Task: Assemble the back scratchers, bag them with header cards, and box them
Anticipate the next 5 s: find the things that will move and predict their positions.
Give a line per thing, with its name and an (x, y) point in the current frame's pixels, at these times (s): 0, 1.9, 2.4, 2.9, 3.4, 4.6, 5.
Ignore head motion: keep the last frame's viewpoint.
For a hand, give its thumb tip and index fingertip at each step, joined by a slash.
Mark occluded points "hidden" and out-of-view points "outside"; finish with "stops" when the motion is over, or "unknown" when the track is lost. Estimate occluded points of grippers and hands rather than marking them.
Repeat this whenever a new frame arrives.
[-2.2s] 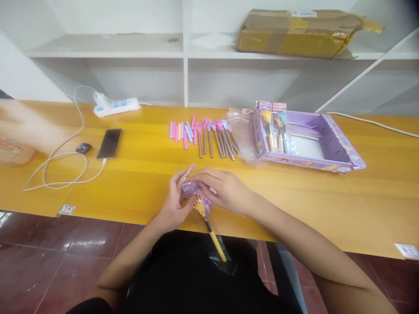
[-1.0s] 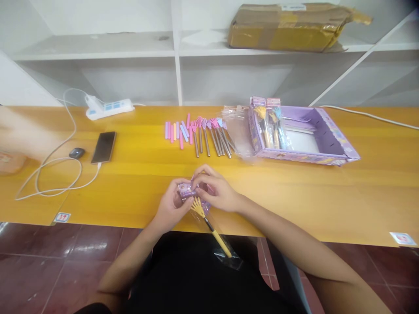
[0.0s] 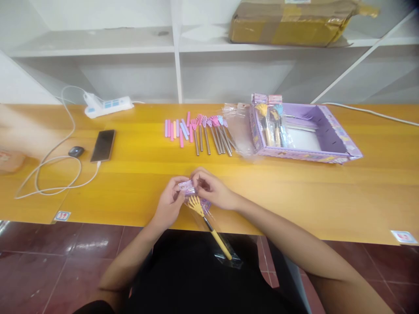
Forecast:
bagged yellow back scratcher with header card: (207, 222) (275, 122) stops
left hand: (188, 189)/(187, 181) (195, 200)/(192, 179) (197, 202)/(193, 180) (198, 200)/(202, 192) (155, 138)/(158, 137) unknown
right hand: (196, 190)/(197, 189) (273, 124)/(279, 119) (282, 125)/(282, 116) (239, 158)/(234, 156) (226, 175)/(220, 173) (210, 137)/(210, 138) (209, 137)/(210, 138)

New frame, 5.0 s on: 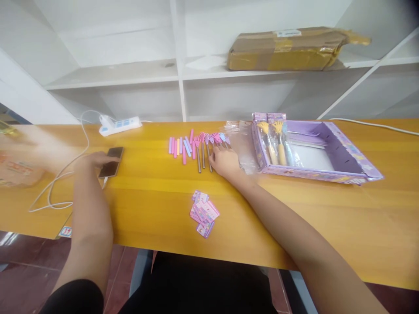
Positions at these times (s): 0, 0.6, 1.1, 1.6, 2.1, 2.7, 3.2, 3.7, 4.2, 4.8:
pink handle grip: (170, 146) (170, 146) (170, 146) (170, 146) (170, 144) (184, 192) (207, 215) (204, 215) stops
telescopic metal scratcher with purple claw: hidden hidden (224, 143) (224, 147) (222, 136) (253, 188) (271, 226) (275, 223) (273, 221) (275, 219)
right hand: (213, 154)/(214, 154) (213, 154)/(216, 151) (214, 155)/(217, 156) (215, 155)/(220, 161) (219, 140)/(225, 147) (255, 178)/(241, 188) (258, 215)/(245, 216) (266, 216)/(251, 216) (267, 215)/(252, 219) (265, 217)/(250, 215)

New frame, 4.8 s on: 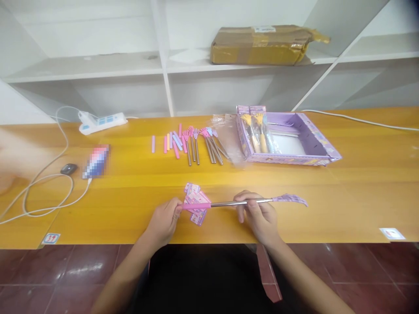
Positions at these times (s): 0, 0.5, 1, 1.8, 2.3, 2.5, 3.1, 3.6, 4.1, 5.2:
pink handle grip: (195, 207) (196, 210) (196, 212) (195, 207) (191, 206) (191, 208) (192, 212) (193, 213) (193, 213) (186, 218)
telescopic metal scratcher with purple claw: (259, 201) (263, 209) (260, 213) (244, 204) (235, 202) (234, 203) (226, 208) (221, 211) (221, 211) (208, 217)
left hand: (180, 205)/(179, 215) (183, 211)/(180, 220) (183, 212)/(182, 219) (182, 208)/(181, 215) (186, 209)/(179, 213) (189, 211)/(180, 215) (191, 214)/(182, 218) (192, 216)/(184, 219) (192, 216)/(184, 218) (189, 215)/(187, 218)
right hand: (250, 200)/(237, 200) (251, 209)/(235, 207) (243, 214)/(226, 213) (271, 193)/(247, 199) (251, 189)/(245, 191) (250, 191)/(243, 197) (238, 197)/(229, 202) (232, 201)/(223, 205) (232, 202)/(222, 207) (220, 219)/(212, 215)

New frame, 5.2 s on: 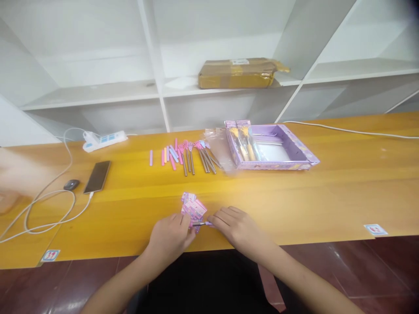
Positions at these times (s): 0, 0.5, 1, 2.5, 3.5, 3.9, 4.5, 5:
pink handle grip: (184, 226) (124, 211) (127, 221) (177, 225) (133, 213) (126, 218) (125, 220) (134, 220)
telescopic metal scratcher with purple claw: (204, 223) (221, 206) (233, 213) (202, 224) (212, 206) (219, 213) (225, 210) (224, 207)
left hand: (187, 223)/(185, 226) (127, 201)/(125, 214) (128, 209)/(125, 221) (179, 224)/(183, 224) (134, 208)/(137, 213) (125, 211)/(128, 216) (123, 212)/(124, 218) (137, 212)/(136, 216)
right hand: (215, 224)/(208, 221) (314, 204)/(300, 203) (330, 207)/(327, 200) (208, 226)/(206, 222) (279, 205)/(271, 205) (300, 210)/(298, 213) (316, 203)/(312, 202) (300, 196)/(296, 195)

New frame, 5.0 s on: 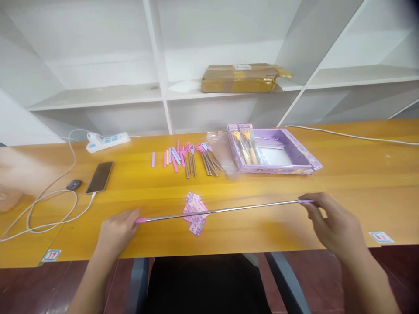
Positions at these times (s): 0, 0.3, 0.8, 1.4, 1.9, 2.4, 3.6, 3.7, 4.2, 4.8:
pink handle grip: (136, 222) (177, 219) (189, 222) (187, 221) (139, 213) (112, 219) (179, 203) (177, 203) (174, 199) (188, 205)
telescopic metal scratcher with purple claw: (226, 210) (212, 215) (208, 221) (207, 221) (213, 209) (223, 218) (202, 196) (200, 196) (188, 183) (198, 183)
clear plastic bag: hidden hidden hidden hidden hidden hidden hidden hidden (223, 155) (207, 172)
left hand: (138, 213)/(137, 217) (172, 215)/(170, 222) (187, 219)/(185, 224) (187, 220)/(185, 222) (136, 203)/(134, 212) (114, 206)/(109, 218) (177, 202)/(173, 209) (177, 202)/(173, 209) (173, 202)/(174, 199) (187, 206)/(196, 214)
right hand: (303, 201)/(300, 200) (238, 214)/(233, 215) (215, 221)/(213, 224) (213, 221)/(213, 225) (280, 214)/(272, 213) (334, 226)/(324, 220) (211, 196)/(215, 201) (209, 195)/(213, 198) (224, 167)/(224, 163) (207, 200)/(195, 190)

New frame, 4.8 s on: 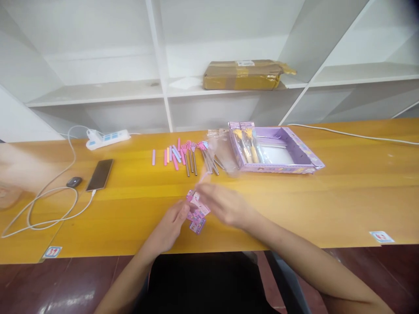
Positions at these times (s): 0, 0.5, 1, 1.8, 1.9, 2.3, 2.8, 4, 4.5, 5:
pink handle grip: (189, 203) (194, 208) (198, 211) (205, 205) (209, 198) (214, 191) (201, 223) (200, 239) (191, 251) (142, 201)
telescopic metal scratcher with purple claw: (200, 181) (206, 177) (220, 187) (232, 194) (246, 191) (255, 192) (229, 221) (227, 238) (228, 245) (281, 208)
clear plastic bag: (209, 170) (197, 209) (197, 214) (185, 224) (175, 215) (173, 203) (175, 199) stops
left hand: (188, 204)/(197, 212) (198, 209)/(202, 216) (196, 206)/(201, 214) (190, 212)/(193, 215) (178, 208)/(180, 214) (175, 202)/(169, 194) (201, 228)/(193, 228) (197, 240)/(192, 241) (194, 251)/(184, 266) (148, 211)/(146, 218)
right hand: (208, 199)/(196, 188) (209, 204)/(206, 198) (210, 197)/(206, 201) (217, 196)/(218, 201) (229, 189)/(229, 194) (236, 186)/(237, 192) (204, 212)/(222, 230) (207, 228)/(222, 247) (209, 237)/(228, 260) (261, 203)/(278, 225)

